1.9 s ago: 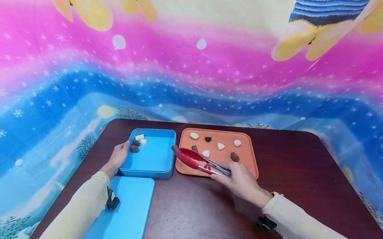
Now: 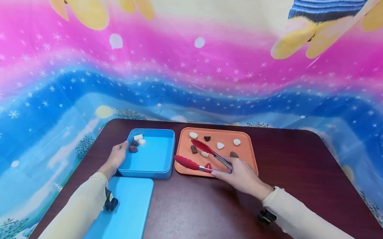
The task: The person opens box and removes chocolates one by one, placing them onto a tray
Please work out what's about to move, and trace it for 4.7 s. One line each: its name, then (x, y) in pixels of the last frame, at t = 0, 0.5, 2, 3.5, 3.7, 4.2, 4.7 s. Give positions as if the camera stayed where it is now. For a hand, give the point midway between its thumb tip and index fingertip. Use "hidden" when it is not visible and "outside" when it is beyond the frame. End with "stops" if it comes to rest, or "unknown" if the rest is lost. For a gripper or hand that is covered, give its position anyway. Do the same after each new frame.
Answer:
red kitchen tongs: (203, 160) (185, 156) (164, 149) (156, 146) stops
right hand: (217, 167) (197, 163) (175, 152) (164, 150) (164, 150) (164, 150) (167, 150)

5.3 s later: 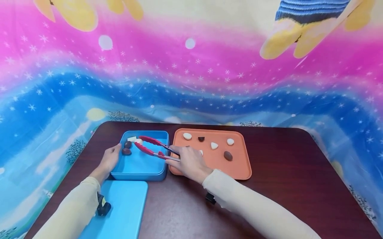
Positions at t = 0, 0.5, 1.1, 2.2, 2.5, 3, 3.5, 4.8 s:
red kitchen tongs: (159, 149) (165, 151) (177, 154) (206, 161) (214, 165) (225, 167) (237, 169) (253, 174)
small white chocolate: (138, 141) (142, 142) (152, 144) (179, 149) (186, 154) (198, 154) (210, 156) (223, 164)
right hand: (169, 154) (175, 156) (187, 159) (217, 168) (224, 172) (236, 173) (247, 175) (263, 182)

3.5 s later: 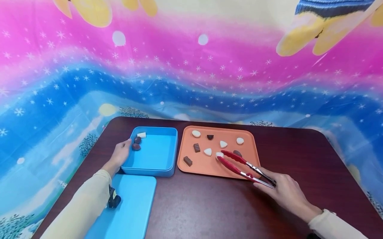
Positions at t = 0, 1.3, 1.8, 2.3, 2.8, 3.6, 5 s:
red kitchen tongs: (247, 169) (263, 175) (257, 167) (241, 159) (221, 157) (203, 154) (169, 153)
small white chocolate: (220, 155) (232, 163) stops
right hand: (258, 176) (274, 183) (267, 174) (250, 165) (231, 163) (211, 161) (177, 159)

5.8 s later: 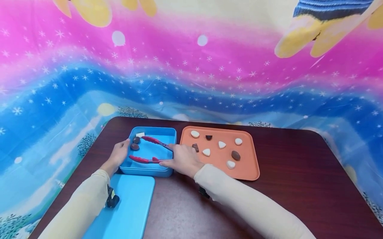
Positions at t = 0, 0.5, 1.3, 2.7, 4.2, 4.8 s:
red kitchen tongs: (157, 153) (154, 150) (153, 150) (169, 154) (221, 165) (239, 167)
brown oval chocolate: (135, 147) (135, 147) (136, 146) (145, 145) (193, 152) (212, 152)
right hand: (164, 154) (162, 155) (161, 156) (181, 163) (232, 172) (251, 174)

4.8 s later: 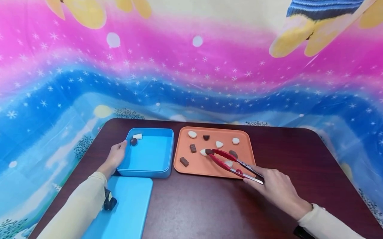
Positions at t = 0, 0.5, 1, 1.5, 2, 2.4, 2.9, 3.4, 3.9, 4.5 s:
red kitchen tongs: (236, 166) (241, 164) (240, 163) (238, 164) (232, 161) (227, 158) (215, 154) (200, 153) (190, 151) (175, 151)
right hand: (249, 173) (253, 170) (251, 170) (248, 168) (242, 166) (237, 163) (225, 159) (209, 161) (199, 157) (184, 155)

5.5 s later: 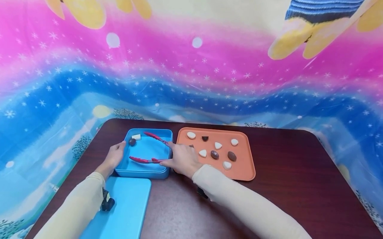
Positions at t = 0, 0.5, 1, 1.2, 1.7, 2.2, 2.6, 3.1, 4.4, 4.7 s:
red kitchen tongs: (157, 151) (154, 148) (148, 147) (148, 148) (149, 145) (149, 149) (152, 150) (155, 153) (181, 158) (190, 158)
dark round chocolate: (132, 142) (132, 142) (132, 142) (133, 143) (131, 140) (129, 143) (131, 143) (134, 144) (156, 146) (165, 145)
right hand: (164, 152) (160, 152) (156, 151) (157, 153) (156, 150) (158, 154) (160, 155) (165, 158) (191, 164) (201, 165)

